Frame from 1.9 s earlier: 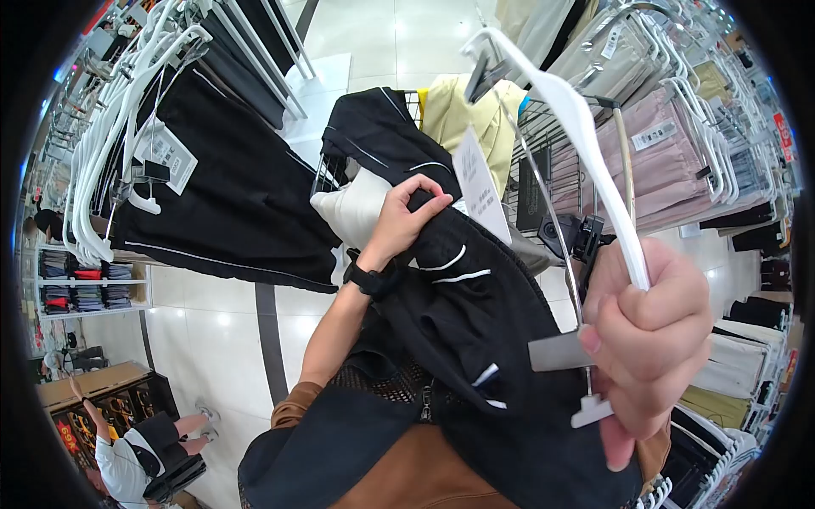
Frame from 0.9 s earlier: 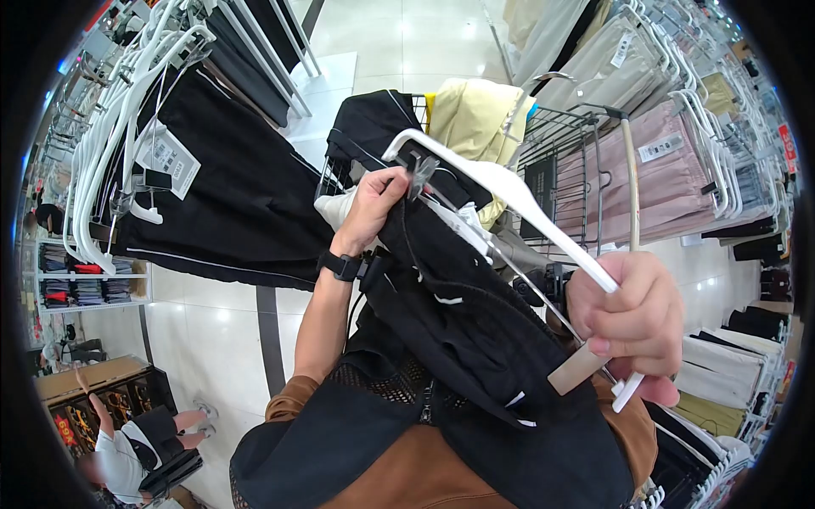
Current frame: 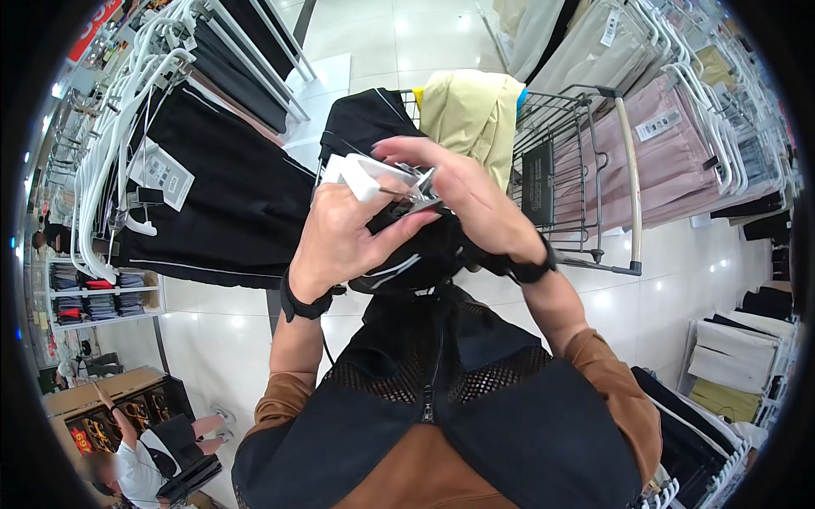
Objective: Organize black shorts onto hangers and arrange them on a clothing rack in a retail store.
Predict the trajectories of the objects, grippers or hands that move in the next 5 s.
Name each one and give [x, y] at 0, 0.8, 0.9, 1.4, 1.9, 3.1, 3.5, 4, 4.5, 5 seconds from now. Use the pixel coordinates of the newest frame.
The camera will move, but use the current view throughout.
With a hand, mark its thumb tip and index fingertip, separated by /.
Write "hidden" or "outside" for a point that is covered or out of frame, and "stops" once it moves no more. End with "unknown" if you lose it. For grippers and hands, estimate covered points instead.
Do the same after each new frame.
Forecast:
black shorts with white drawstrings: [414, 255] [388, 274] [388, 278] [376, 271] [365, 298] [267, 302] [218, 293] [200, 293] [156, 248] [200, 236]
white clip hanger: [382, 176] [392, 163] [393, 158] [365, 185] [322, 227] [191, 322] [147, 300] [120, 259] [52, 210] [87, 172]
left hand: [421, 221]/[407, 192] [358, 212]/[333, 227] [352, 212]/[325, 236] [330, 214]/[320, 222] [294, 247]/[288, 265] [191, 371]/[184, 367] [157, 351]/[147, 347] [112, 307]/[111, 306] [56, 254]/[57, 249] [80, 211]/[88, 216]
right hand: [446, 180]/[423, 147] [380, 154]/[380, 169] [379, 153]/[380, 169] [349, 162]/[376, 187] [305, 218]/[333, 235] [180, 371]/[160, 349] [214, 271]/[202, 263] [206, 234]/[200, 210] [212, 234]/[210, 195] [254, 243]/[254, 205]

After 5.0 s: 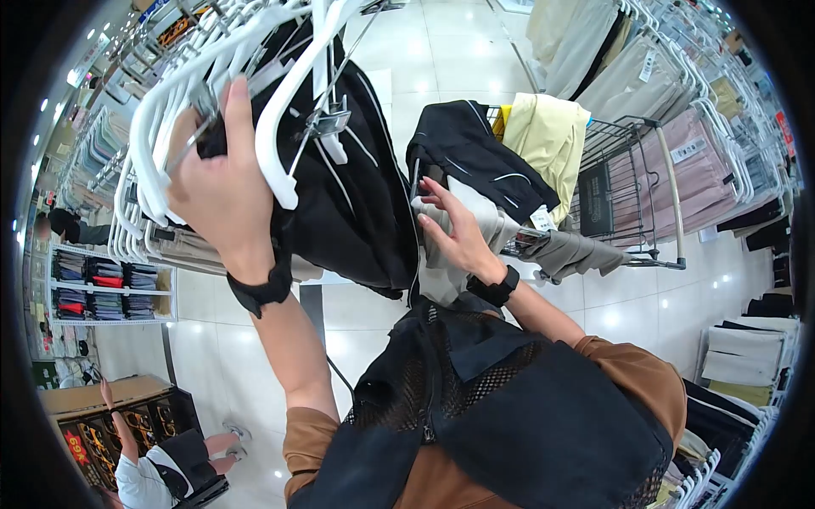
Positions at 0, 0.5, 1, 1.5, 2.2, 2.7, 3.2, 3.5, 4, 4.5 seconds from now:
black shorts with white drawstrings: [350, 204] [321, 188] stops
white clip hanger: [306, 64] [306, 64] [306, 64] outside [571, 46] [579, 59] outside outside outside [347, 24]
white clip hanger: [322, 108] [322, 108] [331, 101] [330, 109] [374, 71] [429, 146] [465, 251] [448, 263] [433, 265] [418, 261]
left hand: [240, 81]/[225, 111] [255, 223]/[210, 266] [277, 131]/[306, 101] [286, 123]/[308, 95] [311, 72]/[344, 70] [416, 298]/[406, 282] [451, 308]/[451, 300] [431, 313]/[432, 307] [410, 308]/[411, 302] [396, 297]/[400, 292]
right hand: [424, 218]/[429, 178] [469, 214]/[470, 183] [400, 84]/[390, 71] [338, 14]/[341, 30] [523, 77]/[515, 77] [527, 107]/[516, 101] [364, 16]/[361, 34] [326, 22]/[326, 42] [305, 6]/[299, 26] [314, 31]/[314, 55]

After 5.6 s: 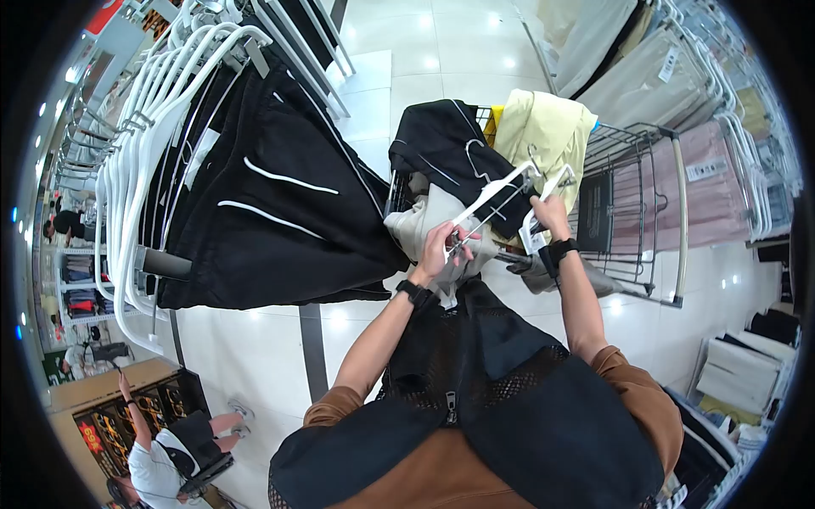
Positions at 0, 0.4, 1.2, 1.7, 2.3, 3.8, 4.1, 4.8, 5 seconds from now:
black shorts with white drawstrings: [280, 204] [280, 204] [297, 210] [287, 201] [292, 191] [293, 202] [289, 212] [297, 214] [296, 213]
white clip hanger: [159, 127] [159, 127] [159, 127] [176, 107] [185, 99] [176, 122] stops
white clip hanger: [548, 193] [527, 209] [539, 220] stops
white clip hanger: [490, 193] [493, 195] [513, 158] stops
left hand: [448, 224]/[463, 238] [460, 212]/[456, 214] [262, 35]/[244, 29] [312, 14]/[277, 37] outside/[298, 21] [369, 242]/[345, 241] [370, 286]/[360, 292] [372, 317]/[364, 321] [382, 297]/[369, 298]
right hand: [532, 197]/[538, 205] [492, 203]/[501, 203] [279, 63]/[275, 52] [326, 27]/[313, 17] [340, 12]/[327, 10] [451, 238]/[447, 222] [404, 197]/[402, 174] [362, 133]/[357, 127] [361, 154]/[358, 135]

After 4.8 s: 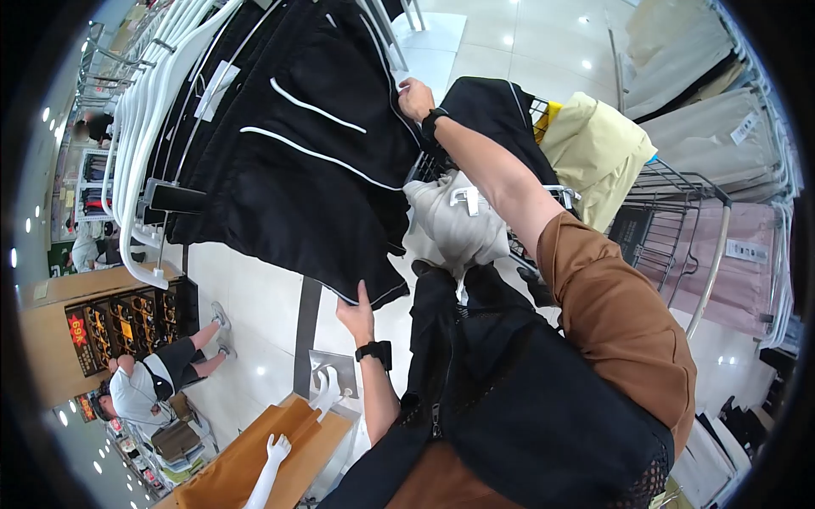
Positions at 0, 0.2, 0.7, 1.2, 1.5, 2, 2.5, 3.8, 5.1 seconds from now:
white clip hanger: [490, 193] [490, 193] [490, 193] [490, 193] [490, 193] [535, 189] [545, 203] [587, 313] [639, 285]
black shorts with white piping: [497, 121] [497, 121] [497, 121] [497, 121] [497, 121] [497, 121] [497, 121] [513, 165] [525, 151]
left hand: [361, 282]/[353, 283] [375, 265]/[363, 263] [302, 238]/[293, 237] [324, 245]/[311, 248] [418, 270]/[407, 287] [485, 207]/[478, 187] [488, 227]/[481, 212] [532, 224]/[544, 221] [504, 131]/[514, 139]
right hand: [403, 92]/[400, 85] [395, 115]/[397, 94] [391, 28]/[392, 42] [420, 88]/[427, 80] [514, 200]/[520, 193] [541, 262]/[548, 257] [559, 253]/[563, 257] [555, 329]/[593, 303] [608, 300]/[601, 248]

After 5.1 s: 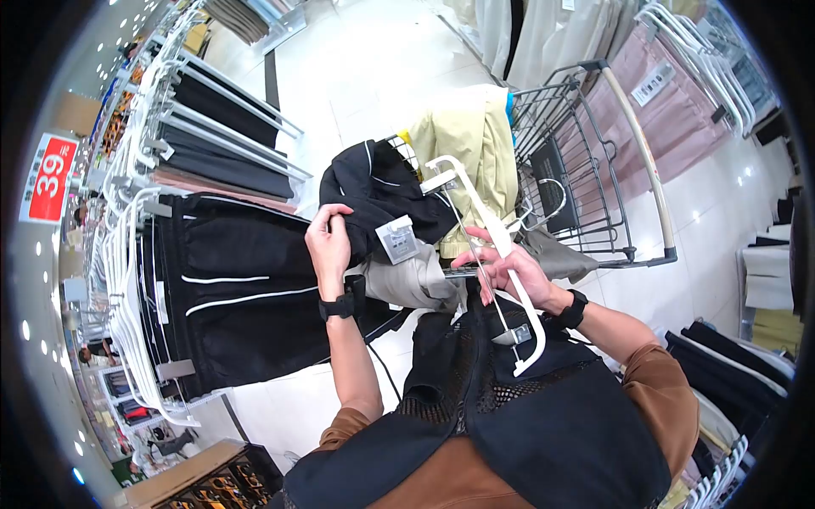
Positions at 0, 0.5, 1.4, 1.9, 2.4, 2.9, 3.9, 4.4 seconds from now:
white clip hanger: [497, 235] [482, 191] [435, 250] [506, 265] [481, 351] [431, 386] [423, 364] [441, 372]
black shorts with white piping: [382, 197] [387, 232] [390, 301] [387, 352] [370, 322] [374, 329] [378, 337] [382, 333]
left hand: [330, 211]/[343, 209] [405, 306]/[412, 276] [391, 407]/[392, 404] [415, 448]/[413, 446] [397, 405]/[393, 397] [415, 418]/[401, 409] [405, 427]/[393, 423] [414, 423]/[407, 419]
right hand: [498, 264]/[468, 226] [506, 243]/[504, 233] [446, 314]/[454, 283] [507, 334]/[509, 330] [490, 399]/[482, 395] [471, 376]/[462, 366] [416, 394]/[421, 382] [445, 404]/[450, 394]

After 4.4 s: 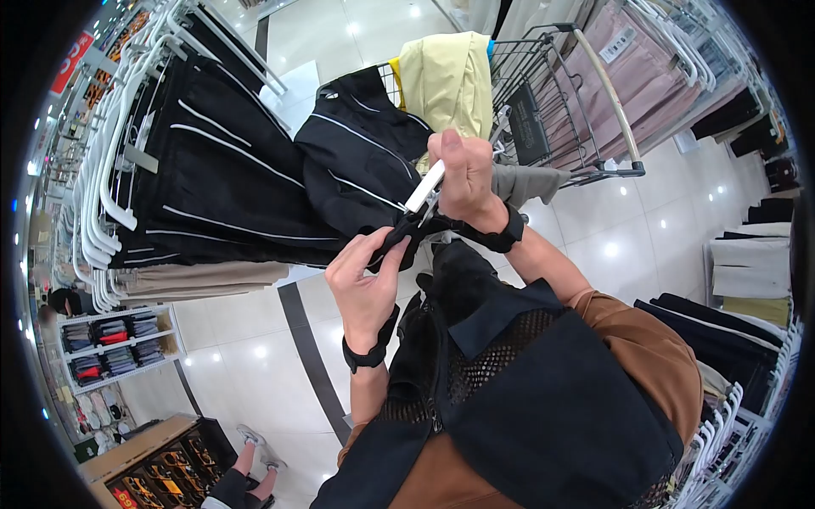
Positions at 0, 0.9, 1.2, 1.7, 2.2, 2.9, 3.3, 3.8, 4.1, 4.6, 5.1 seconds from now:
white clip hanger: [430, 185] [441, 171] [505, 178] [643, 135] [723, 160] [675, 168] [643, 167] [538, 167] [509, 190] [477, 136] [475, 69]
black shorts with white piping: [363, 178] [372, 155] [408, 173] [550, 258] [617, 268] [597, 250] [579, 243] [521, 206] [528, 235] [475, 219] [437, 198]
left hand: [397, 241]/[391, 227] [417, 226]/[404, 217] [383, 144]/[394, 152] [576, 194]/[585, 210] [622, 168]/[614, 171] [566, 168]/[564, 173] [553, 139]/[559, 163] [537, 205]/[525, 184] [527, 228]/[520, 188] [449, 195]/[432, 162] [409, 175]/[380, 156]
right hand: [452, 131]/[448, 169] [456, 131]/[450, 167] [521, 155]/[498, 182] [769, 316]/[740, 290] unknown

